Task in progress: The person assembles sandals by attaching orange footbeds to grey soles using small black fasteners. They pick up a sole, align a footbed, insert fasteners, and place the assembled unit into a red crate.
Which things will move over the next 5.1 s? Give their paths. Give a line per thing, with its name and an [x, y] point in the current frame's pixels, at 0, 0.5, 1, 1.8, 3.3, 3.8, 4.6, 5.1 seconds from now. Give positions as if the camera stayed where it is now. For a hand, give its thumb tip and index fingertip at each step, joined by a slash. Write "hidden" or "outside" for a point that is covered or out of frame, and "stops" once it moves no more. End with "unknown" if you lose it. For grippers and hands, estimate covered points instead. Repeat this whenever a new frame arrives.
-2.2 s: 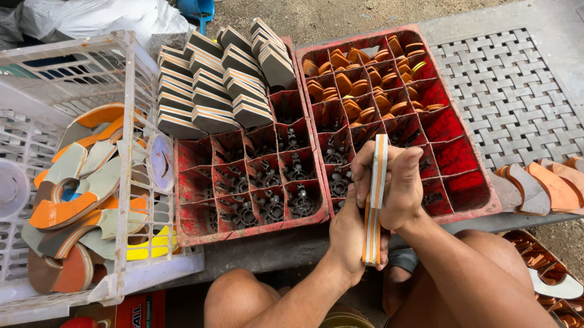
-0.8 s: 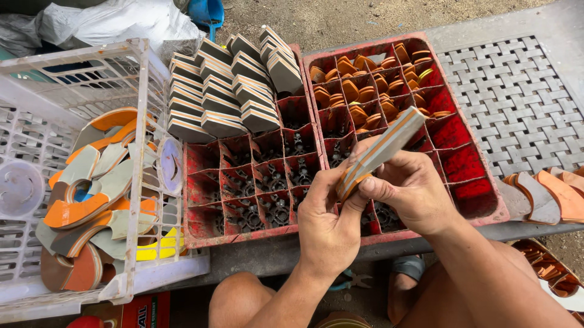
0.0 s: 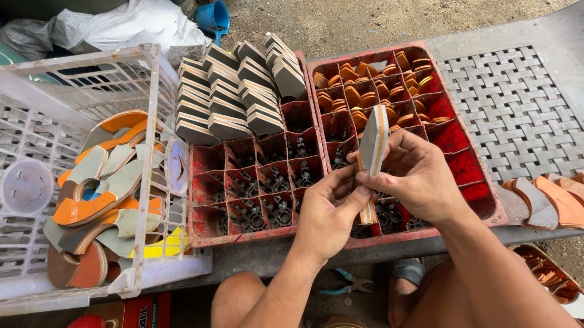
grey layered foam sole with brown end: [371, 162] [370, 162] [378, 171] [54, 200] [137, 141] stops
grey layered foam sole: [266, 124] [266, 124] [266, 124] [266, 124] [241, 104] [405, 144] [320, 110] [327, 113]
left hand: [367, 184]/[367, 165] [365, 184]/[368, 170] [371, 197]/[378, 185] [59, 210]/[36, 225] [234, 87]/[225, 108] [382, 170]/[375, 156] [325, 134]/[329, 127] [328, 139]/[330, 132]
right hand: [367, 174]/[377, 155] [363, 173]/[383, 157] [380, 174]/[363, 164] [367, 182]/[368, 160] [392, 146]/[395, 136] [410, 142]/[394, 129] [378, 116]/[376, 110] [382, 110]/[381, 110]

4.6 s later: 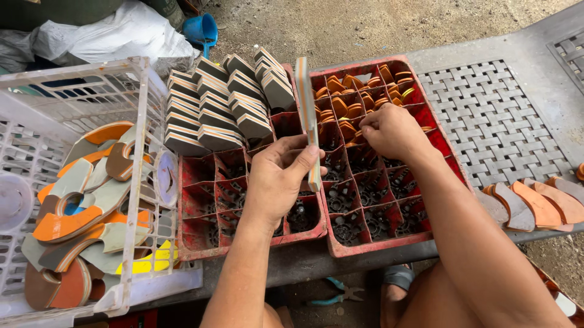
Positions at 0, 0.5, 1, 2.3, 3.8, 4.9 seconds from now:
grey layered foam sole: [308, 123] [314, 127] [311, 128] [344, 167] [343, 151] [342, 148]
curved brown and orange footbed piece: hidden [363, 138] [363, 128] [435, 158] [359, 184] [357, 182]
curved brown and orange footbed piece: hidden hidden [363, 131] [335, 157] hidden hidden
left hand: [313, 147]/[317, 140] [316, 151]/[318, 144] [312, 150]/[315, 144] [339, 179]/[328, 169] [355, 182]/[365, 167] [354, 179]/[367, 159]
right hand: [364, 128]/[362, 123] [368, 123]/[367, 123] [383, 111]/[377, 105] [467, 123]/[461, 123] [359, 174]/[360, 155] [356, 233]/[353, 137]

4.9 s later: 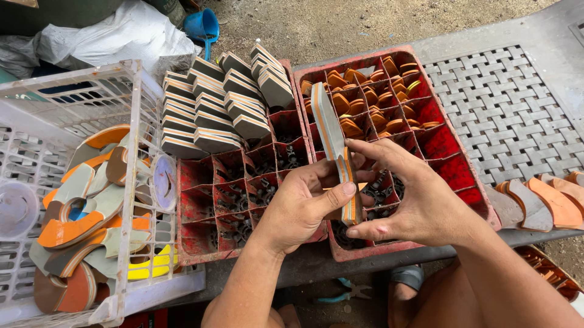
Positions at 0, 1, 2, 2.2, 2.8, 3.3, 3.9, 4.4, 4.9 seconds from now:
grey layered foam sole: [337, 150] [349, 165] [351, 173] [345, 157] [373, 149] [374, 141] [376, 134] [366, 136] [405, 127]
curved brown and orange footbed piece: [353, 187] [357, 184] [356, 204] [353, 198] [365, 177] [362, 182] [362, 177] [367, 168] [396, 155]
curved brown and orange footbed piece: hidden hidden hidden hidden [331, 192] [331, 200] [333, 201] [330, 192] [349, 192]
left hand: [350, 183]/[364, 161] [363, 194]/[345, 134] [359, 174]/[374, 170] [328, 153]/[355, 174] [363, 200]/[363, 173] [370, 223]/[364, 184] [362, 202]/[359, 154] [359, 187]/[349, 176] [365, 215]/[345, 175]
right hand: [352, 240]/[348, 139] [356, 179]/[356, 159] [361, 183]/[352, 172] [367, 171]/[362, 159] [381, 160]/[390, 151] [376, 174]/[389, 160] [382, 169]/[365, 143] [377, 154]/[367, 145] [392, 138]/[390, 117]

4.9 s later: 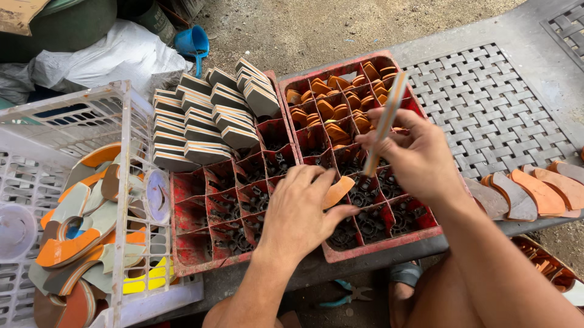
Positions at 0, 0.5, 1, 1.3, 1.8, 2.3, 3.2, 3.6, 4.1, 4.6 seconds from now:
grey layered foam sole: [385, 125] [420, 111] [381, 136] [379, 144] [373, 133] [355, 142] [353, 144] [353, 146] [351, 148] [347, 149]
curved brown and orange footbed piece: [380, 153] [417, 139] [395, 155] [382, 165] [361, 181] [361, 185] [360, 184] [359, 186] [357, 188] [355, 188]
curved brown and orange footbed piece: [337, 192] [332, 193] [340, 171] [345, 170] [344, 165] [349, 181] [349, 182] [349, 184] [347, 185] [344, 186]
left hand: [354, 213]/[332, 176] [323, 198]/[311, 190] [367, 194]/[327, 179] [355, 187]/[337, 173] [352, 182]/[339, 166] [348, 177]/[345, 171] [348, 178]/[342, 172] [347, 179]/[343, 174] stops
right hand: [374, 137]/[370, 116] [398, 133]/[383, 117] [358, 162]/[350, 144] [354, 165]/[351, 149] [350, 161]/[346, 152] [347, 160]/[344, 151] [347, 160]/[343, 155] [345, 161]/[342, 155] [344, 164]/[342, 157] [341, 166]/[337, 157]

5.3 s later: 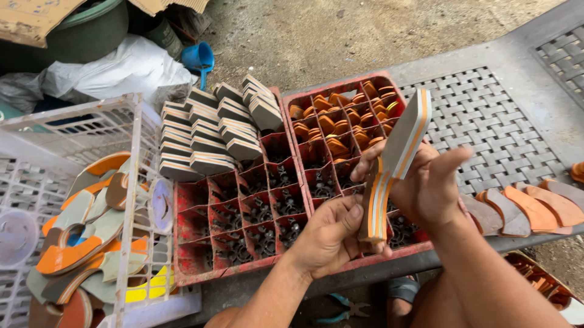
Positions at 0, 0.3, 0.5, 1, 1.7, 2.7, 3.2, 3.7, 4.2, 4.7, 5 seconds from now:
grey layered foam sole: [394, 162] [413, 183] [411, 186] [364, 212] [393, 186] [351, 142] [346, 152] [350, 153] [347, 151] [333, 146] [324, 151]
curved brown and orange footbed piece: [386, 205] [405, 221] [405, 222] [369, 242] [393, 219] [347, 172] [343, 186] [346, 190] [347, 189] [335, 183] [323, 186]
curved brown and orange footbed piece: [370, 199] [390, 216] [391, 220] [357, 234] [383, 213] [335, 175] [356, 189] [360, 191] hidden hidden hidden
left hand: [357, 206]/[380, 211] [380, 219]/[406, 222] [376, 216]/[404, 221] [353, 202]/[370, 220] [388, 223]/[397, 225] [357, 192]/[341, 186] [363, 213]/[354, 189] [364, 215]/[354, 191] [364, 217]/[352, 190] [344, 195]/[326, 167] [325, 198]/[309, 170]
right hand: [435, 146]/[379, 157] [467, 138]/[402, 183] [467, 136]/[403, 182] [386, 169]/[356, 201] [427, 131]/[388, 180] [355, 158]/[339, 157] [352, 174]/[333, 170] [351, 179]/[335, 171] [351, 179]/[336, 175] [342, 173]/[338, 163] [335, 178]/[326, 163]

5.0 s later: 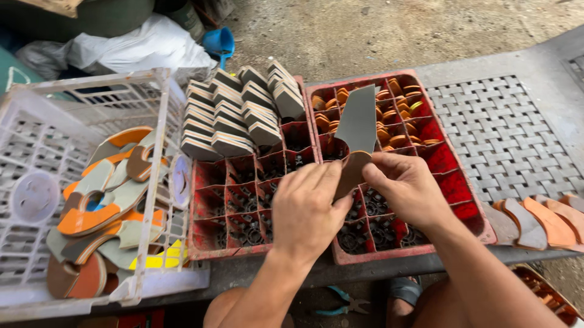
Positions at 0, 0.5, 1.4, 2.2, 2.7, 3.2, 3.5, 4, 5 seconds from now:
grey layered foam sole: [356, 139] [94, 232] [130, 227] stops
curved brown and orange footbed piece: [352, 173] [98, 224] [117, 235] stops
grey layered foam sole: [265, 134] [265, 134] [263, 135] [365, 164] [317, 136] [305, 135] [308, 137] [315, 140] [302, 145]
curved orange footbed piece: hidden hidden hidden hidden [360, 141] [356, 139] [356, 140] [357, 143] [379, 139]
left hand: [352, 186]/[340, 157] [113, 227]/[92, 223] [258, 133]/[234, 142] [359, 185]/[333, 179] [324, 162]/[322, 147] [315, 157]/[314, 140] [317, 158]/[317, 143] [321, 161]/[320, 147] [319, 160]/[331, 163]
right hand: [363, 168]/[354, 154] [353, 186]/[363, 175] [388, 163]/[393, 165] [364, 177]/[355, 162] [373, 130]/[375, 123] [359, 140]/[358, 131] [360, 143]/[361, 137] [355, 143]/[357, 134] [393, 116]/[397, 109]

